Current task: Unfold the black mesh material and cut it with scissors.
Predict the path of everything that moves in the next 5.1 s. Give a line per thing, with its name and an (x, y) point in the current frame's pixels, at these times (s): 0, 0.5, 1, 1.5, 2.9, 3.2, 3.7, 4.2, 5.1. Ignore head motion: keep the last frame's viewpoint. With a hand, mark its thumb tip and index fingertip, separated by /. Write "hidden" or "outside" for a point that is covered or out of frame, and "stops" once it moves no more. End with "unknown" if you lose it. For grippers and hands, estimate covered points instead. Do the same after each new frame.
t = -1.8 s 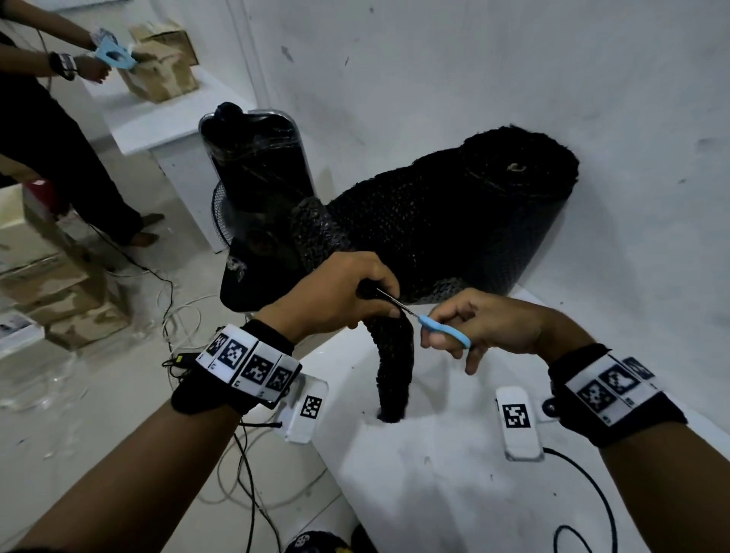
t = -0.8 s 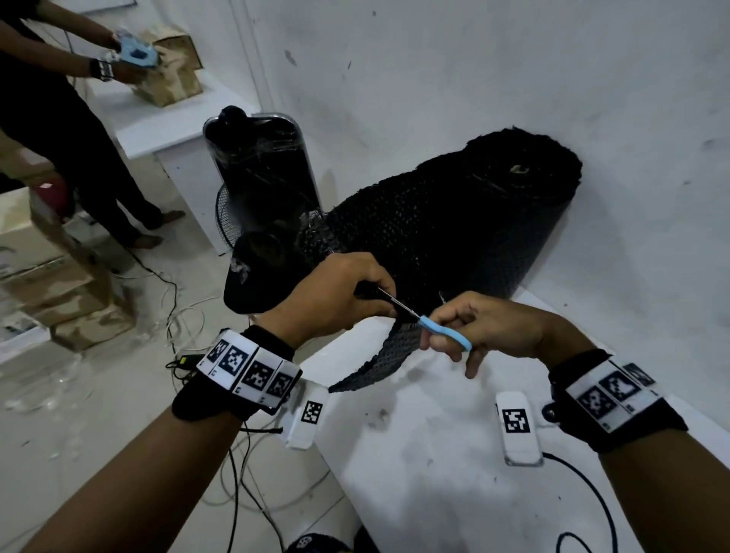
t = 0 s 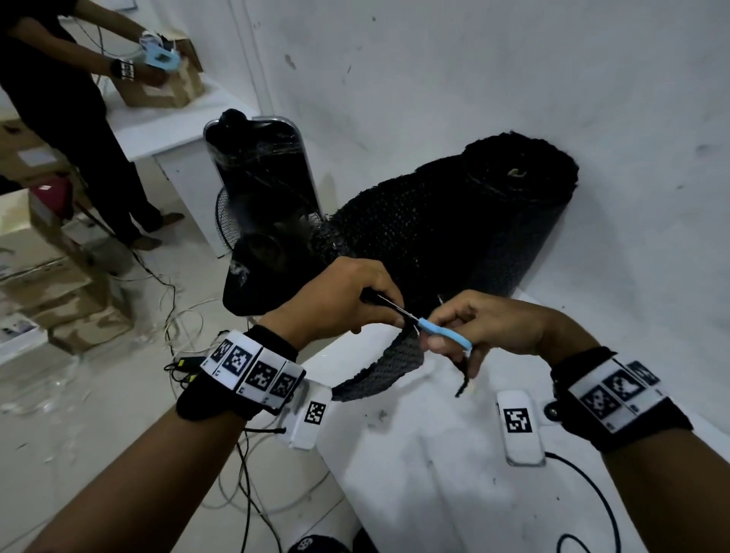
blue-handled scissors: (424, 324) (434, 324) (427, 323) (431, 326) (423, 322) (435, 323) (441, 311) (439, 300) (430, 416)
piece of black mesh: (397, 340) (405, 340) (398, 351) (397, 351) (407, 364) (397, 359) (413, 358) (410, 351) (388, 372)
left hand: (402, 321)/(402, 307) (397, 321)/(401, 289) (397, 315)/(399, 304) (384, 318)/(387, 296) (400, 320)/(399, 302) (398, 314)/(393, 285) (404, 299)/(410, 279) (409, 286)/(419, 288) (358, 370)/(372, 362)
right hand: (428, 344)/(424, 350) (435, 351)/(430, 351) (430, 344)/(421, 349) (436, 346)/(426, 350) (428, 346)/(419, 347) (438, 345)/(425, 349) (446, 326)/(424, 334) (441, 311)/(418, 322) (426, 424)/(443, 423)

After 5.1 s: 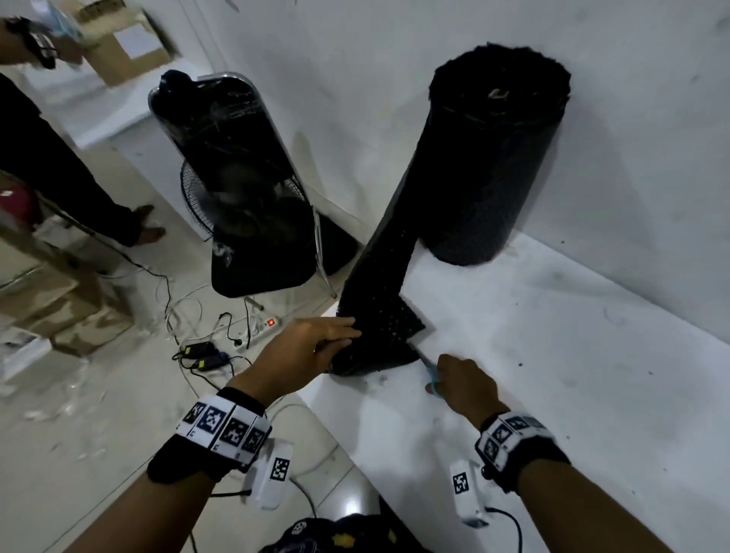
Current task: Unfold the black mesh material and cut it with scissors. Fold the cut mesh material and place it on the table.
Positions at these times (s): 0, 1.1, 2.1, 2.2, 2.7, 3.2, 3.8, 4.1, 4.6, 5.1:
blue-handled scissors: (431, 374) hidden hidden hidden (444, 381) stops
piece of black mesh: (376, 340) (536, 417) outside outside outside outside outside outside outside outside
left hand: (344, 343)/(359, 332) (614, 398)/(637, 381) outside outside outside/(656, 475) (679, 552)/(648, 486) (693, 525)/(708, 517) (714, 512)/(729, 491) outside outside
right hand: (427, 384)/(444, 380) (569, 394)/(572, 386) outside outside outside outside outside outside outside outside

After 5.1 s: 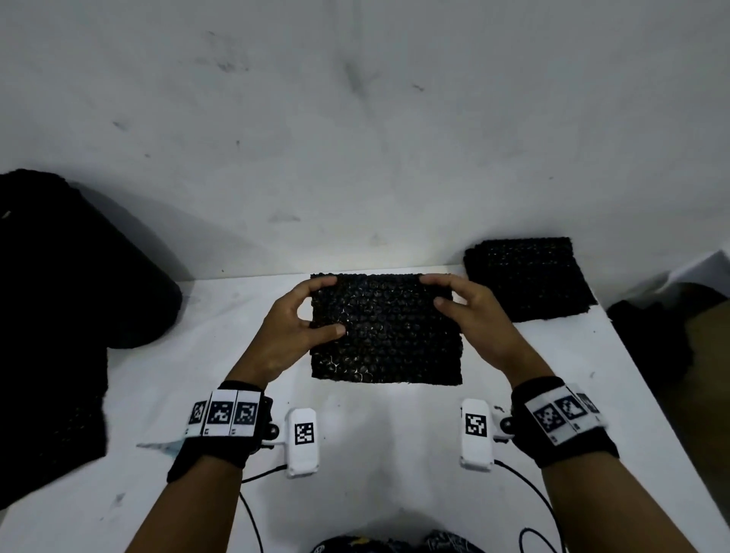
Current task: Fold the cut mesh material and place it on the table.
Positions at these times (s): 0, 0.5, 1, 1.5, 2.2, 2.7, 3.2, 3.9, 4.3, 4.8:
piece of black mesh: (386, 328) (466, 303) (531, 271) (524, 271) (525, 275) (520, 277) stops
left hand: (346, 331)/(340, 279) (430, 318)/(417, 248) (509, 288)/(482, 234) (516, 277)/(483, 238) (532, 294)/(521, 254) (532, 289)/(504, 248) (523, 275)/(500, 249) (526, 278)/(491, 252) (531, 276)/(508, 243) (527, 275)/(509, 253)
right hand: (439, 300)/(425, 282) (500, 310)/(497, 253) (561, 280)/(554, 233) (551, 274)/(543, 235) (532, 263)/(522, 252) (530, 267)/(529, 253) (536, 265)/(537, 249) stops

